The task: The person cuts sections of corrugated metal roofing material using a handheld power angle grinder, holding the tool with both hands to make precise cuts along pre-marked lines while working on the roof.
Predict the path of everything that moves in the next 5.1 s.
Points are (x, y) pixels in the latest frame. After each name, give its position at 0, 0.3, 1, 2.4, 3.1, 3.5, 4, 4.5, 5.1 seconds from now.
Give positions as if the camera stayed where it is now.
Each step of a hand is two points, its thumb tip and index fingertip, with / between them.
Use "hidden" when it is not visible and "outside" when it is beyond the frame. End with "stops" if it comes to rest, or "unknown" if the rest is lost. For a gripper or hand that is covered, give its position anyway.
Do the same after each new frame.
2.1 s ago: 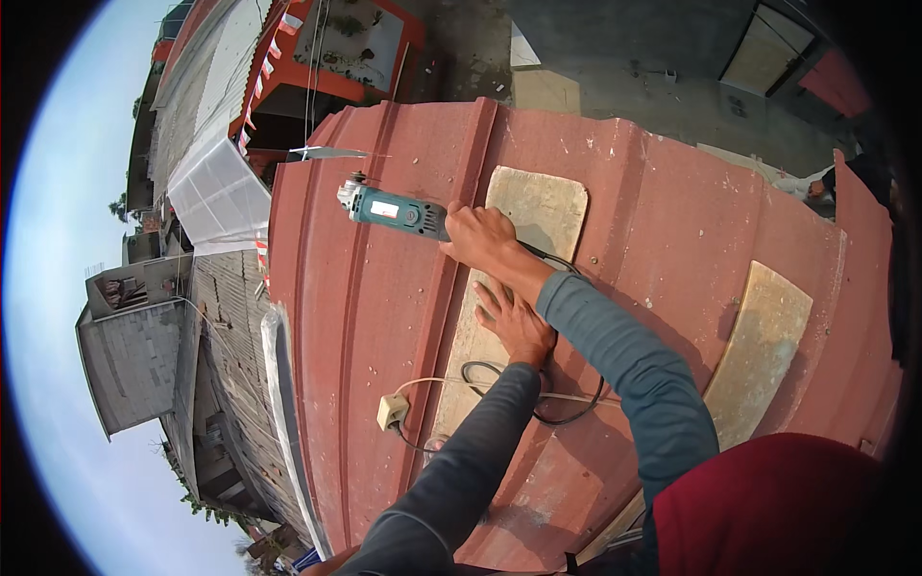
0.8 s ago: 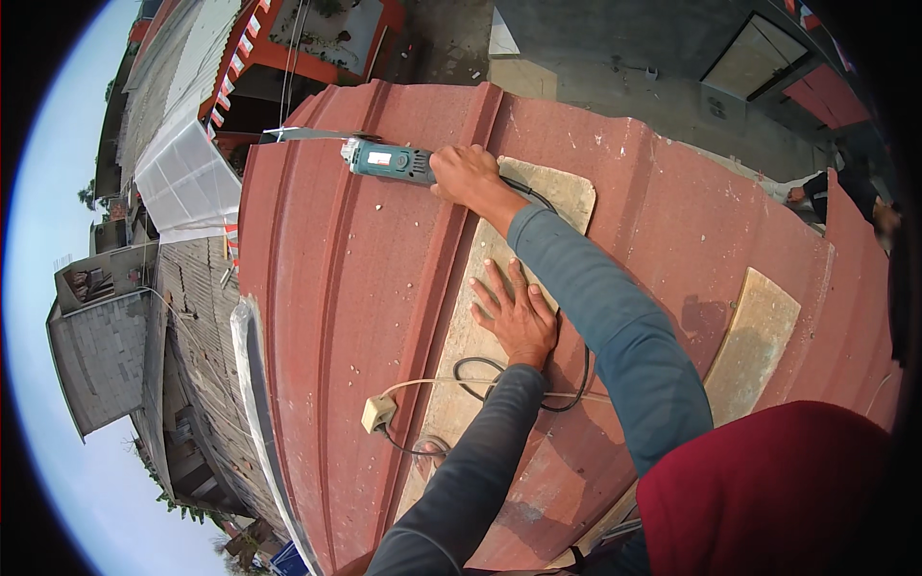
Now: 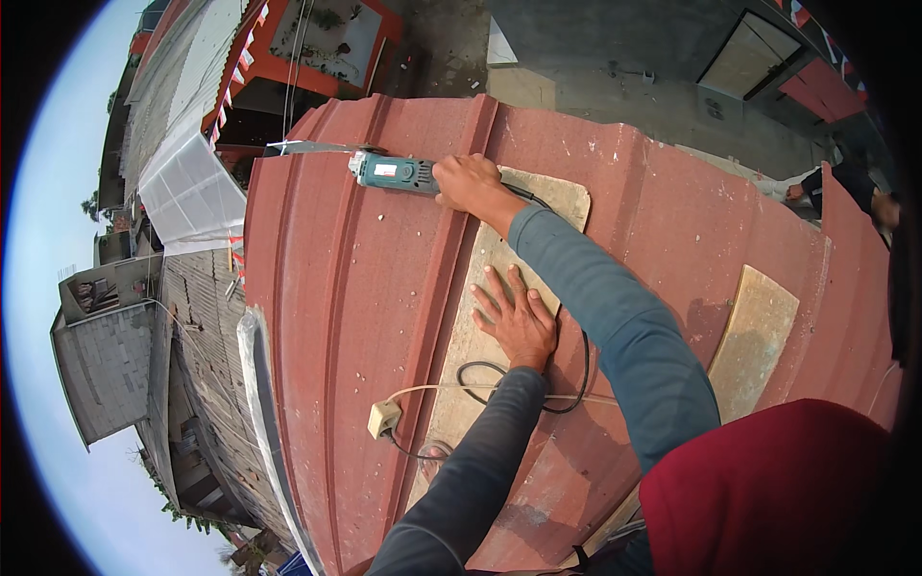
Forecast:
teal corded angle grinder: (399, 173) (409, 170) (425, 173) (430, 174) (435, 172) (431, 176) (431, 177) (438, 180) (429, 185)
right hand: (444, 199)/(447, 178) (451, 198)/(456, 176) (467, 200)/(471, 178) (470, 202)/(474, 180) (477, 200)/(486, 177) (478, 201)/(482, 182) (478, 201)/(480, 181) (486, 203)/(487, 184) (480, 201)/(479, 189)

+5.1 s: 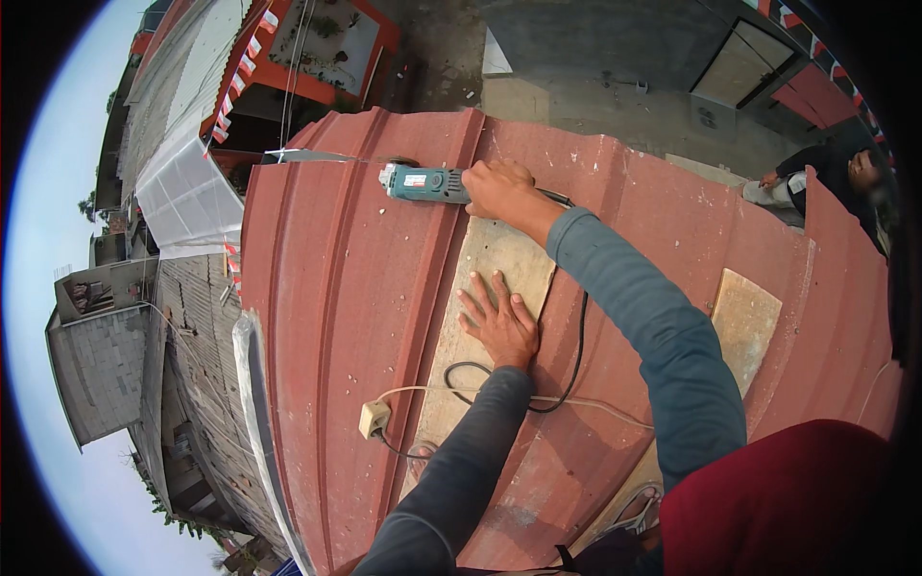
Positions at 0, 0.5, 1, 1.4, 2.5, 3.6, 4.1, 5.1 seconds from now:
teal corded angle grinder: (429, 184) (435, 178) (439, 177) (444, 178) (454, 177) (468, 181) (472, 182) (495, 189)
right hand: (480, 201)/(480, 188) (485, 202)/(486, 183) (490, 199)/(491, 183) (497, 200)/(496, 184) (506, 205)/(507, 182) (515, 215)/(525, 186) (525, 217)/(532, 192) (543, 226)/(554, 196)

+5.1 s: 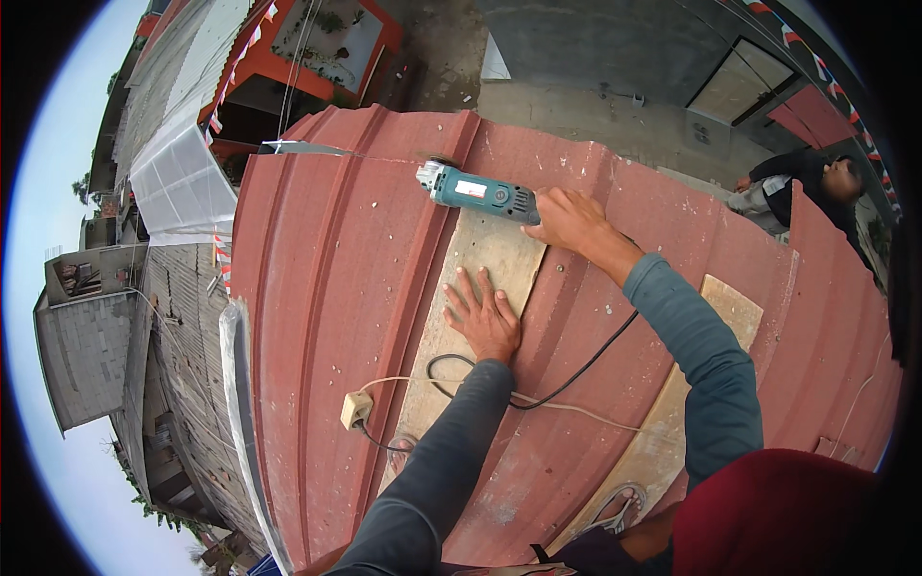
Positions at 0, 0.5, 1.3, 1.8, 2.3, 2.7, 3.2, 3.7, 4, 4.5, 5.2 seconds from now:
teal corded angle grinder: (486, 194) (493, 198) (498, 199) (502, 200) (486, 198) (477, 208) (450, 214) (456, 222) (466, 227) (477, 249) (461, 275)
right hand: (531, 232)/(543, 203) (541, 234)/(551, 204) (543, 235)/(556, 207) (543, 236)/(561, 207) (532, 239)/(555, 209) (521, 250)/(546, 220) (500, 262)/(526, 229) (510, 276)/(535, 241) (512, 281)/(545, 246) (520, 299)/(551, 263) (508, 319)/(537, 282)

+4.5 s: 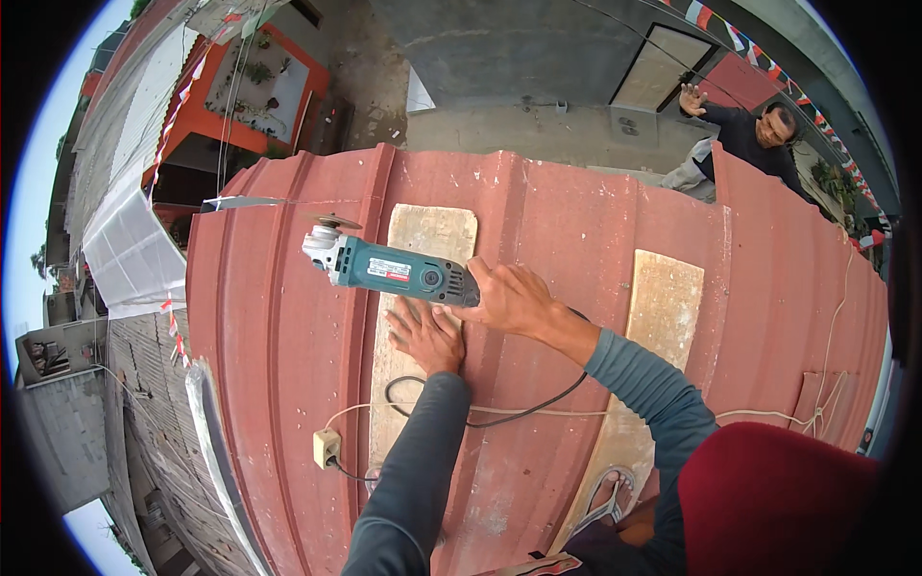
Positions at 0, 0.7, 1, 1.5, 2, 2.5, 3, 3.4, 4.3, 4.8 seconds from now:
teal corded angle grinder: (403, 272) (394, 299) (393, 309) (382, 316) (365, 321) (388, 303) (380, 316) stops
left hand: (435, 310)/(413, 295) (449, 323)/(427, 304) (451, 324)/(427, 305) (445, 313)/(421, 293) (449, 314)/(419, 293) (454, 319)/(423, 300) (444, 314)/(415, 294) stops
right hand: (452, 311)/(476, 272) (446, 332)/(467, 293) (444, 340)/(465, 304) (425, 350)/(449, 315) (417, 352)/(439, 316) (431, 337)/(455, 304) (422, 348)/(445, 317) stops

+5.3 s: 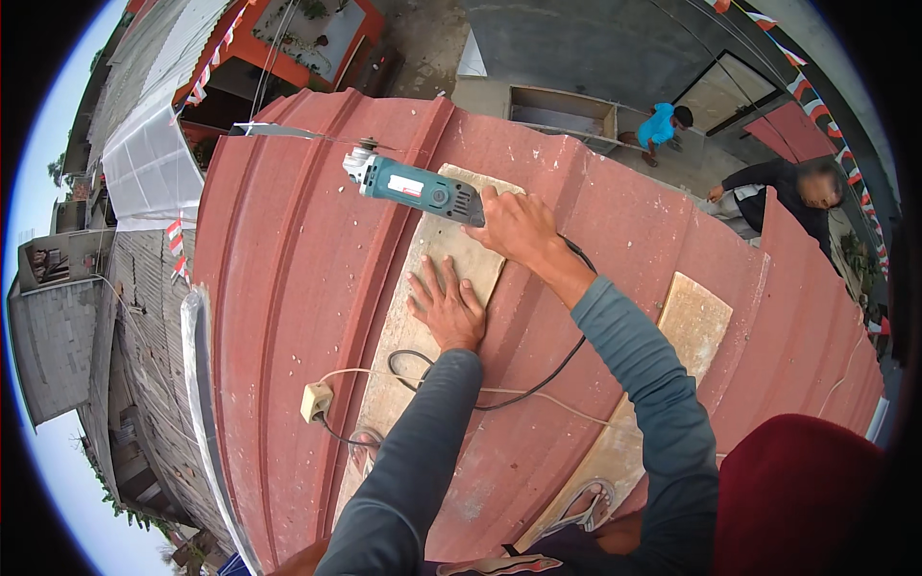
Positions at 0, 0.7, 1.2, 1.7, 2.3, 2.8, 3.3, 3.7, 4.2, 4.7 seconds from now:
teal corded angle grinder: (419, 189) (413, 174) (407, 174) (409, 169) (419, 166) (422, 165) (427, 166) (431, 171) (412, 179) (427, 173)
right hand: (468, 233)/(490, 208) (457, 211)/(470, 192) (453, 206)/(461, 193) (460, 193)/(461, 184) (471, 198)/(473, 174) (471, 200)/(478, 173) (473, 202)/(486, 174) (480, 208)/(490, 184) (465, 213)/(472, 198) (474, 210)/(484, 184)

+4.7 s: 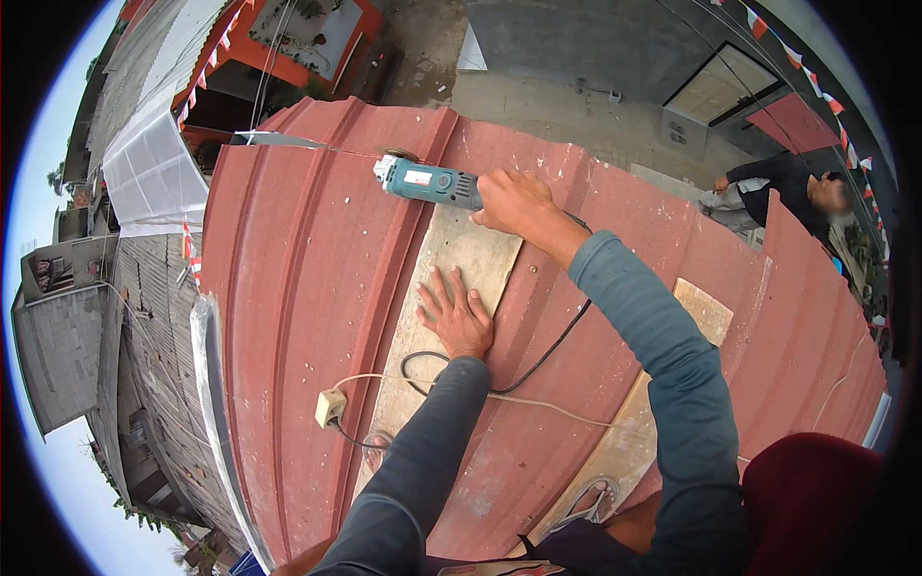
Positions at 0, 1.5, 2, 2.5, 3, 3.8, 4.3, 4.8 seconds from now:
teal corded angle grinder: (432, 184) (434, 174) (440, 177) (451, 197) (457, 196) (469, 198) stops
right hand: (480, 220)/(489, 194) (483, 210)/(496, 181) (490, 215)/(501, 185) (501, 233)/(516, 196) (506, 234)/(522, 204) (511, 237)/(530, 208) stops

